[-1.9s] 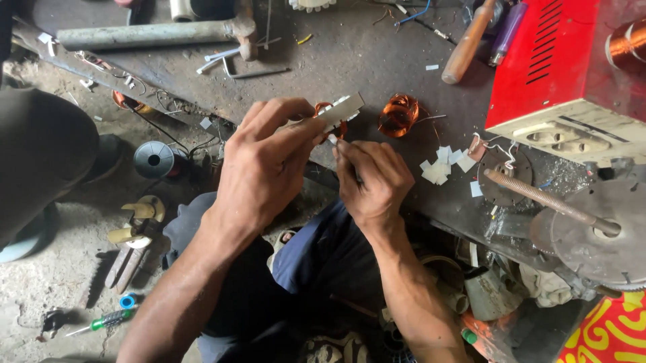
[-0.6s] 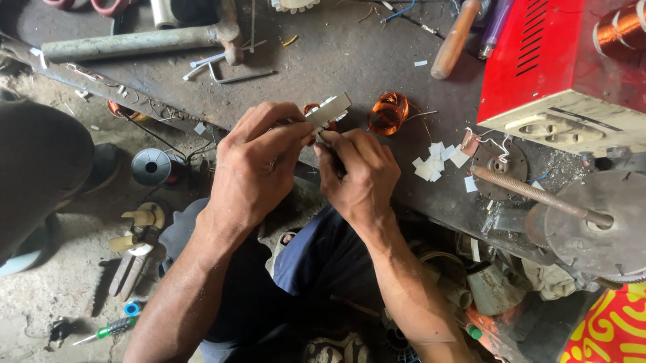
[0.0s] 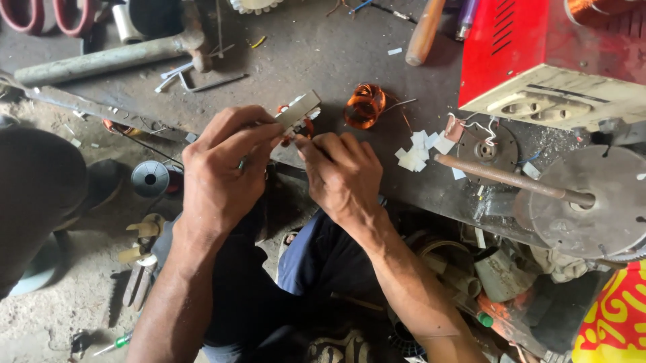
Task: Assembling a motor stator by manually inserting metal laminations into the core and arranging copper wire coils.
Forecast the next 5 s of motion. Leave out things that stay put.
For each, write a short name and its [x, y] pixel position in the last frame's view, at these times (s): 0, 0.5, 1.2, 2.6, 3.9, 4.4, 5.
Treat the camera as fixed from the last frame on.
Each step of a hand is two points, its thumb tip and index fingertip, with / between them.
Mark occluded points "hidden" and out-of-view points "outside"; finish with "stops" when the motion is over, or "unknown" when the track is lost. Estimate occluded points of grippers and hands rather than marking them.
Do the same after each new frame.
laminated stator core with copper coils: [294, 113] [292, 118] [296, 136] [297, 131] [290, 128] [293, 125] [301, 126]
thin flat metal tool: [357, 302] [357, 302] hidden [335, 203] [328, 205] [315, 179] [343, 184]
left hand: [276, 143]/[280, 130] [274, 142]/[280, 132] [228, 154]/[224, 146] [294, 129]/[283, 90] [287, 127]/[290, 116] [287, 124]/[287, 104] [298, 125]/[280, 79]
right hand: [302, 146]/[298, 138] [314, 159]/[303, 148] [392, 300]/[398, 294] [323, 167]/[319, 160] [321, 166]/[316, 160] [317, 155]/[306, 143] [331, 152]/[327, 145]

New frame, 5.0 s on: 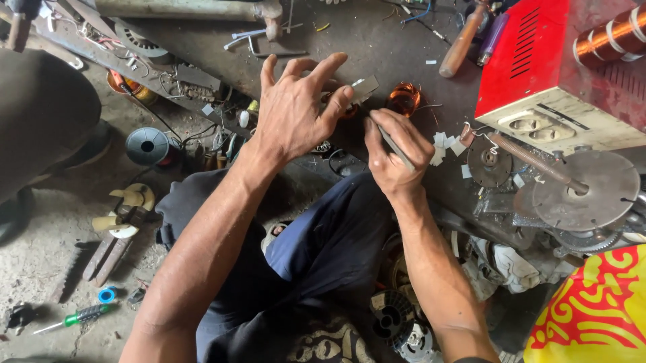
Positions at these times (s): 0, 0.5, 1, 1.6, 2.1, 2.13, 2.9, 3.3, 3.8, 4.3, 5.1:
thin flat metal tool: [391, 141] [392, 148] [380, 138] [389, 138] [386, 148] [384, 146] [387, 141] [383, 144] [379, 145] [372, 150] [381, 140]
left hand: [351, 92]/[339, 53] [351, 90]/[348, 41] [349, 91]/[349, 42] [356, 86]/[343, 39] [352, 88]/[350, 47] [352, 89]/[351, 49] [353, 89]/[349, 49] [353, 89]/[348, 51] [329, 92]/[372, 78] [323, 88]/[369, 77] [332, 93]/[371, 79]
right hand: [372, 122]/[375, 113] [370, 125]/[374, 116] [366, 126]/[366, 112] [371, 121]/[372, 109] [369, 127]/[372, 118] [367, 128]/[370, 118] [369, 122]/[371, 112] [368, 130]/[370, 120] [364, 127]/[367, 120] [360, 126]/[362, 117] [363, 118]/[366, 110]

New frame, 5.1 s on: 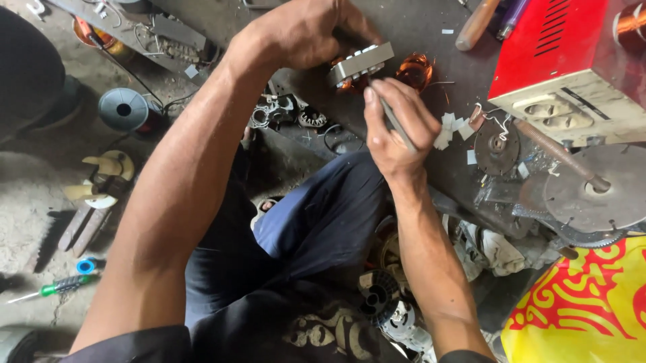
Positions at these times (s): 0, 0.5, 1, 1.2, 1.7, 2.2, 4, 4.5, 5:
laminated stator core with copper coils: [362, 64] [355, 64] [360, 66] [359, 68] [357, 69] [357, 67] [367, 48] stops
thin flat metal tool: [392, 119] [384, 124] [391, 120] [388, 130] [383, 128] [377, 131] [337, 263] [354, 262] [354, 262]
left hand: [338, 62]/[382, 47] [325, 62]/[375, 46] [326, 62]/[378, 49] [333, 66]/[376, 51] [338, 68]/[378, 49] [325, 59]/[372, 49] unknown
right hand: [374, 93]/[378, 84] [367, 104]/[372, 95] [373, 104]/[378, 93] [372, 111]/[375, 103] [371, 109]/[375, 103] [369, 114]/[372, 108] [333, 274]/[329, 249] [431, 158]/[450, 144] [431, 155]/[436, 156]

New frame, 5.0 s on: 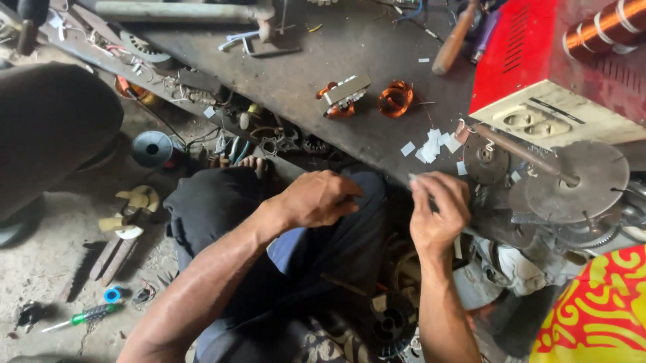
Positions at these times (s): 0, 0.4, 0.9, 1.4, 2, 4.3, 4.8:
small white insulation piece: [414, 178] [402, 143] [359, 142] hidden hidden hidden hidden
left hand: [354, 210]/[354, 203] [357, 194]/[360, 188] [346, 155]/[349, 152] [346, 154]/[346, 155] [343, 153]/[343, 150] [322, 172]/[317, 161] [325, 182]/[326, 165]
right hand: [410, 176]/[414, 177] [401, 149]/[401, 146] [367, 147]/[369, 137] [369, 149]/[371, 139] [364, 152]/[360, 138] unknown

